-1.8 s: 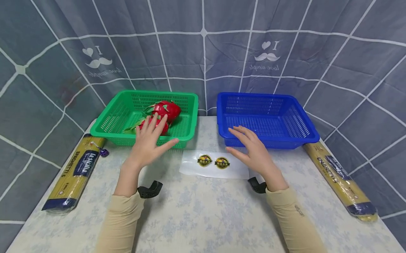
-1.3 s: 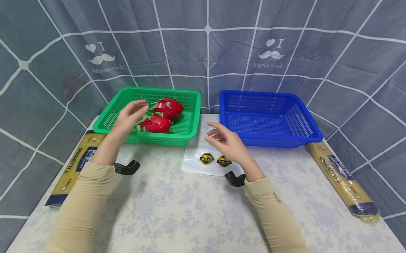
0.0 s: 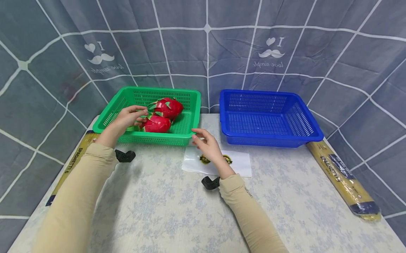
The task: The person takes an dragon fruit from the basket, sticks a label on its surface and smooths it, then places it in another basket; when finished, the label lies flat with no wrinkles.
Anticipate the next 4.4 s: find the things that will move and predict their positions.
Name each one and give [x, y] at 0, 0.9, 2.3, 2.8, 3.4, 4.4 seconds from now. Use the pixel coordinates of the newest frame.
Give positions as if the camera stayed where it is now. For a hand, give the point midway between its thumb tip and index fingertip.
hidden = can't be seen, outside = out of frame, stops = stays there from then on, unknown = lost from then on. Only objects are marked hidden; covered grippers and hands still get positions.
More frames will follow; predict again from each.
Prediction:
red dragon fruit: [156, 124] [157, 125] [201, 129] [219, 163] [215, 178] [214, 186]
left hand: [144, 109] [148, 119] [185, 115] [208, 153] [204, 175] [203, 182]
right hand: [190, 133] [189, 134] [212, 128] [220, 160] [222, 177] [221, 184]

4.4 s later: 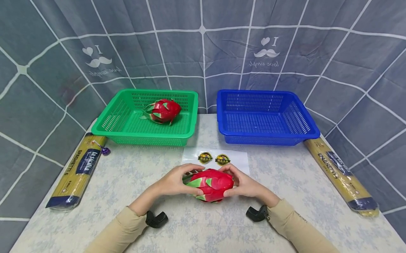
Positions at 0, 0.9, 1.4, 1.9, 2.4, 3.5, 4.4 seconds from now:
round black and gold label: [223, 160] [223, 160] [222, 160] [224, 157] [223, 156] [218, 178] [219, 179]
left hand: [201, 181] [188, 162] [188, 165] [190, 165] [206, 186] [203, 187] [209, 180]
right hand: [218, 182] [227, 158] [228, 161] [230, 156] [226, 157] [222, 177] [219, 172]

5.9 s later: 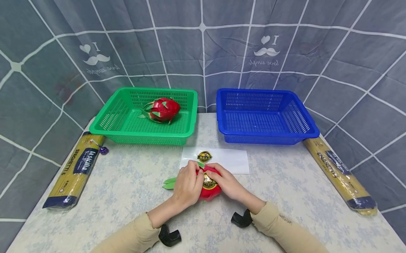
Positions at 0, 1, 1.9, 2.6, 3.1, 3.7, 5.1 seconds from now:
red dragon fruit: [207, 183] [206, 183] [206, 184] [208, 187] [207, 187] [208, 189] [249, 120]
round black and gold label: [209, 181] [210, 181] [211, 182] [217, 184] [214, 185] [215, 187] [252, 120]
left hand: [197, 171] [205, 173] [200, 168] [210, 181] [205, 177] [205, 176] [221, 129]
right hand: [203, 170] [206, 167] [205, 177] [212, 179] [207, 175] [208, 178] [252, 117]

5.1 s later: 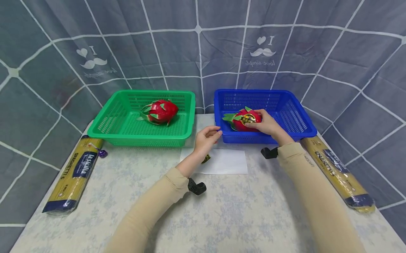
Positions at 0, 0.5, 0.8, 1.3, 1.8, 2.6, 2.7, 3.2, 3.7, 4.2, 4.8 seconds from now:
red dragon fruit: [162, 112] [162, 112] [162, 112] [162, 112] [162, 112] [164, 112] [164, 111] [163, 110] [176, 105] [218, 147] [219, 176]
left hand: [219, 130] [217, 134] [199, 122] [159, 82] [156, 97] [160, 105] [160, 106] [157, 107] [169, 114] [218, 171] [199, 169]
right hand: [249, 117] [248, 110] [220, 115] [190, 132] [188, 134] [188, 135] [188, 135] [189, 134] [203, 122] [225, 146] [223, 177]

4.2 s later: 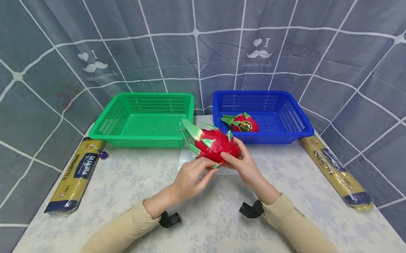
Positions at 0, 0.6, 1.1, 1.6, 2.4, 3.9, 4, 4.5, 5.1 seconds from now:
red dragon fruit: [216, 146] [217, 175] [212, 182] [213, 183] stops
round black and gold label: [200, 157] [200, 157] [200, 157] [200, 157] [200, 157] [202, 151] [205, 149] [222, 159] [222, 178]
left hand: [215, 169] [198, 168] [203, 185] [204, 184] [194, 173] [186, 169] [186, 168] [202, 172] [213, 179]
right hand: [223, 145] [222, 176] [219, 181] [220, 182] [225, 164] [210, 153] [212, 152] [226, 152] [227, 175]

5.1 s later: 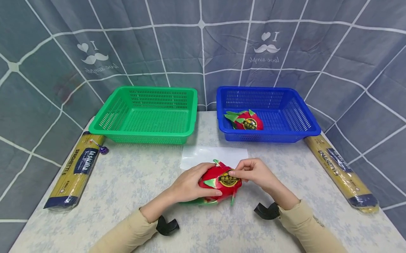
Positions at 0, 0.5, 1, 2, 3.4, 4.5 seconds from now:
round black and gold label: [228, 179] [227, 182] [225, 181] [225, 186] [220, 186] [219, 187]
left hand: [217, 179] [217, 179] [214, 171] [215, 169] [213, 173] [213, 175]
right hand: [231, 175] [228, 180] [223, 168] [220, 171] [215, 181] [214, 185]

